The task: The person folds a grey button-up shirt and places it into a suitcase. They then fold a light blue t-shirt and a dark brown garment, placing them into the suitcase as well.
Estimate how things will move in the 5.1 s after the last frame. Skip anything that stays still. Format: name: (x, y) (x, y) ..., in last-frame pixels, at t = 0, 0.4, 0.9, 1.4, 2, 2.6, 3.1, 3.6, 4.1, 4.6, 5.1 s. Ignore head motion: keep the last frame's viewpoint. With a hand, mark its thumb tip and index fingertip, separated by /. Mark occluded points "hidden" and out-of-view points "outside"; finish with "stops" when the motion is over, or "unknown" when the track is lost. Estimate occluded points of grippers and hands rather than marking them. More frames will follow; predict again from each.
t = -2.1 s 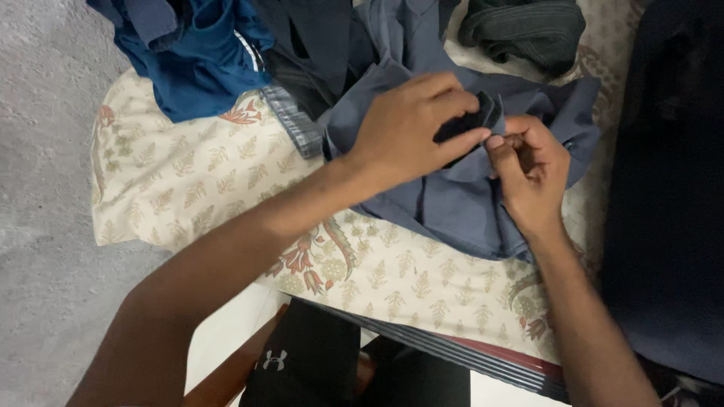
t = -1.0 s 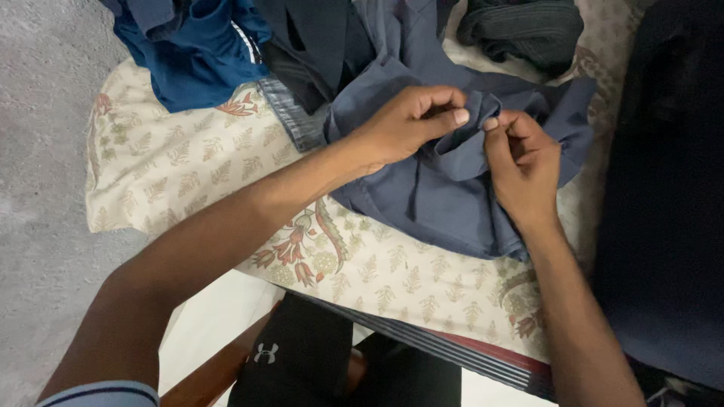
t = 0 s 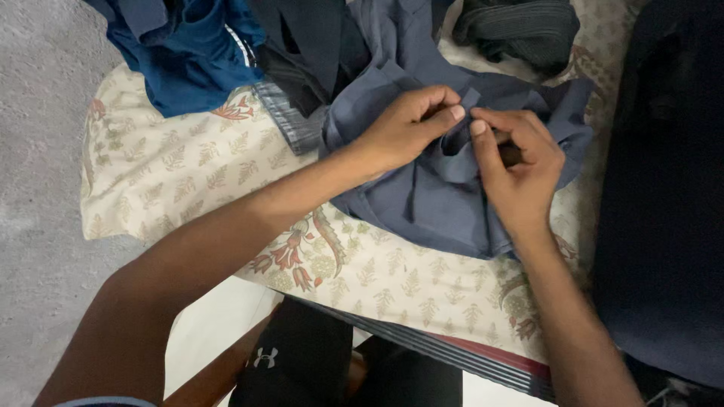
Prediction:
left hand: (463, 111)/(461, 122) (470, 132)/(470, 124) (464, 136)/(471, 115) (463, 136)/(454, 117) (470, 140)/(462, 124) (464, 143)/(455, 129) (464, 142)/(457, 105) (468, 141)/(459, 126) (469, 138)/(458, 134) (470, 147)/(456, 147) (473, 149)/(481, 126)
right hand: (477, 125)/(478, 110) (481, 132)/(479, 114) (481, 130)/(480, 111) (482, 127)/(479, 113) (487, 135)/(483, 124) (484, 139)/(479, 131) (486, 135)/(478, 129) (492, 134)/(487, 129) (489, 133)/(483, 131) (490, 134)/(485, 132) (491, 137)/(493, 136)

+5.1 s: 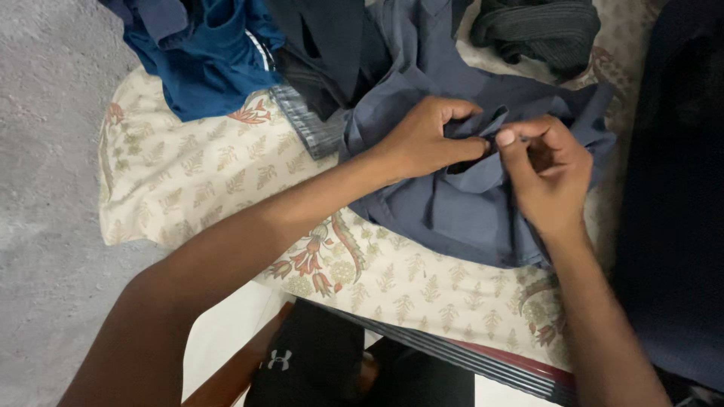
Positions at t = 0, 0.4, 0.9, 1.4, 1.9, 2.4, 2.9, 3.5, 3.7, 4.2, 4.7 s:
grey button-up shirt: (468, 175) (464, 173) (464, 172) (461, 173) (460, 174) (457, 172) stops
left hand: (484, 147)/(492, 124) (485, 146)/(488, 138) (488, 152)/(484, 130) (485, 153)/(483, 138) (485, 145)/(478, 133) (481, 145)/(486, 118) (479, 137)/(490, 117) (479, 131)/(485, 104) (471, 135)/(472, 110) (472, 130)/(444, 124) (478, 122)/(464, 108)
right hand: (503, 135)/(505, 134) (505, 132)/(502, 129) (512, 133)/(506, 135) (508, 137)/(503, 137) (492, 144)/(492, 131) (493, 141)/(500, 116) (489, 140)/(497, 113) (487, 130)/(507, 117) (481, 135)/(505, 114) (485, 135)/(501, 123) (482, 134)/(496, 120)

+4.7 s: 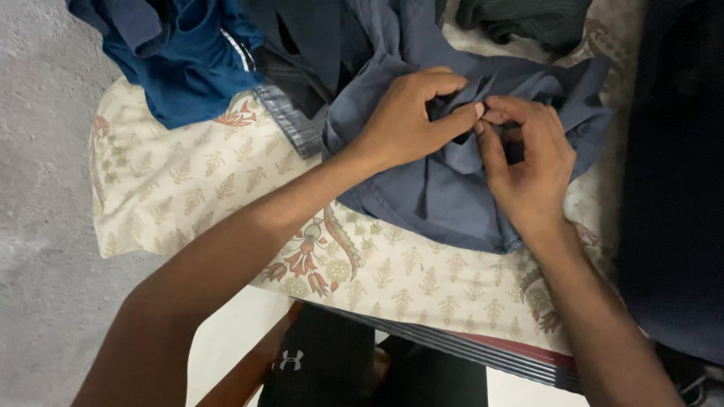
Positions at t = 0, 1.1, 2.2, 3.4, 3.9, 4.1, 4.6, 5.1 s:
grey button-up shirt: (457, 159) (454, 154) (464, 153) (473, 169) (457, 166) (461, 169) (515, 175) (483, 146)
left hand: (476, 110)/(461, 96) (449, 58)/(467, 58) (461, 79)/(454, 69) (438, 242)/(416, 233) (470, 91)/(439, 97) (475, 122)/(469, 55) (444, 91)/(464, 56) (425, 31)/outside
right hand: (481, 122)/(494, 106) (467, 139)/(475, 117) (446, 189)/(462, 134) (716, 83)/(605, 94) (527, 108)/(534, 97) (574, 82)/(576, 85) (690, 83)/(684, 70) (656, 83)/(664, 48)

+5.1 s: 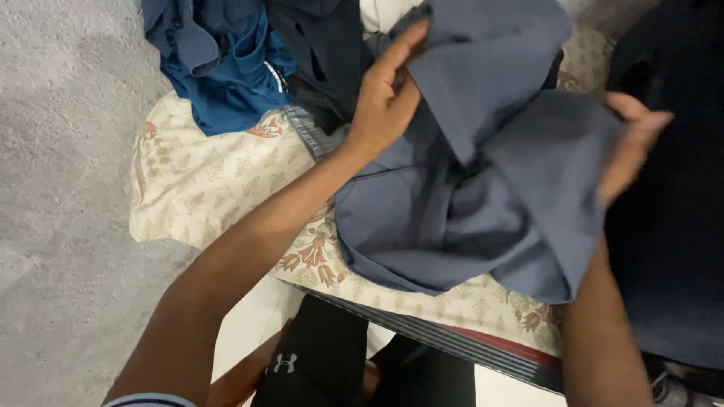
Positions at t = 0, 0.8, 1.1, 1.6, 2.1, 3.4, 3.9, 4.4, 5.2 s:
grey button-up shirt: (475, 170) (499, 170) (497, 158) (448, 75) (438, 161) (499, 35) (488, 65) (410, 138) (387, 190)
left hand: (427, 72)/(429, 21) (449, 150)/(434, 107) (449, 117)/(440, 101) outside outside unknown
right hand: (615, 122)/(620, 95) (595, 137)/(594, 118) (580, 119)/(578, 97) (679, 109)/(666, 68) (616, 130)/(596, 114) outside outside (553, 124)/(528, 133) (552, 257)/(539, 254)

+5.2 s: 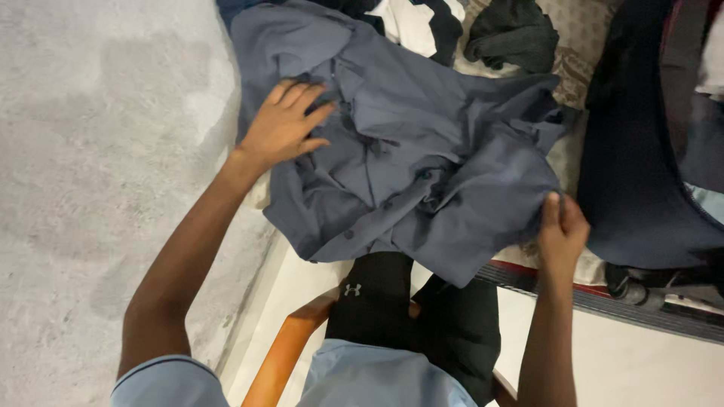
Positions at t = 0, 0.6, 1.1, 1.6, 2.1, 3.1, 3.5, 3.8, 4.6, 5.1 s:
grey button-up shirt: (407, 153) (418, 168) (439, 177) (461, 183) (473, 133) (513, 127) (457, 114) (470, 118) (462, 117) (452, 116)
left hand: (326, 141)/(332, 105) (328, 71)/(327, 62) (472, 18)/(466, 32) (484, 31)/outside unknown
right hand: (553, 196)/(543, 197) (596, 303)/(599, 301) (486, 264)/(529, 248) (377, 216)/(413, 196) (579, 162)/(564, 177) (452, 146)/(487, 109) (452, 229)/(503, 165) (482, 216)/(505, 184) (475, 215)/(499, 189) (473, 213)/(498, 185)

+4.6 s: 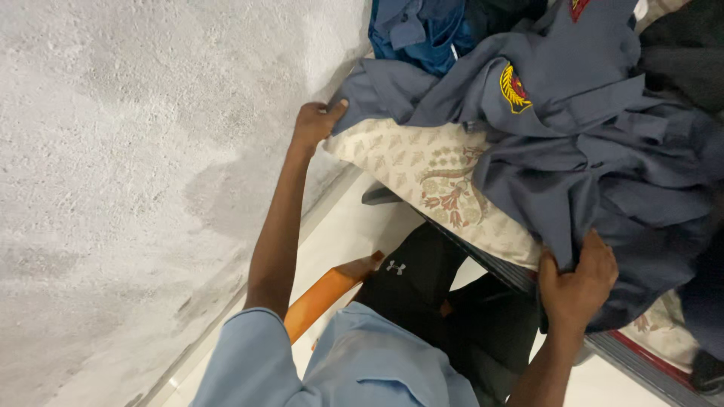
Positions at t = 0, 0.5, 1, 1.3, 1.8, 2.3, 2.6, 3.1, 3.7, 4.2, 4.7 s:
grey button-up shirt: (577, 147) (575, 144) (576, 182) (567, 182) (566, 184) (565, 184) (562, 183) (554, 183) (554, 179) (562, 188) (558, 185)
left hand: (344, 106)/(325, 111) (333, 85)/(325, 75) (510, 224)/(518, 210) (509, 251)/(510, 229) (490, 235)/(493, 224) (484, 224)/(479, 222) (483, 236)/(479, 224) (471, 239)/(478, 229) (474, 234)/(473, 225) (476, 234)/(475, 228) (474, 227)/(471, 223)
right hand: (547, 250)/(587, 234) (545, 247)/(586, 230) (520, 253)/(536, 232) (535, 244)/(517, 258) (504, 240)/(504, 255) (496, 236)/(500, 231) (491, 238)/(495, 235) (490, 245)/(491, 240) (488, 240)/(492, 242) (487, 239)/(487, 240) (483, 241)/(484, 240)

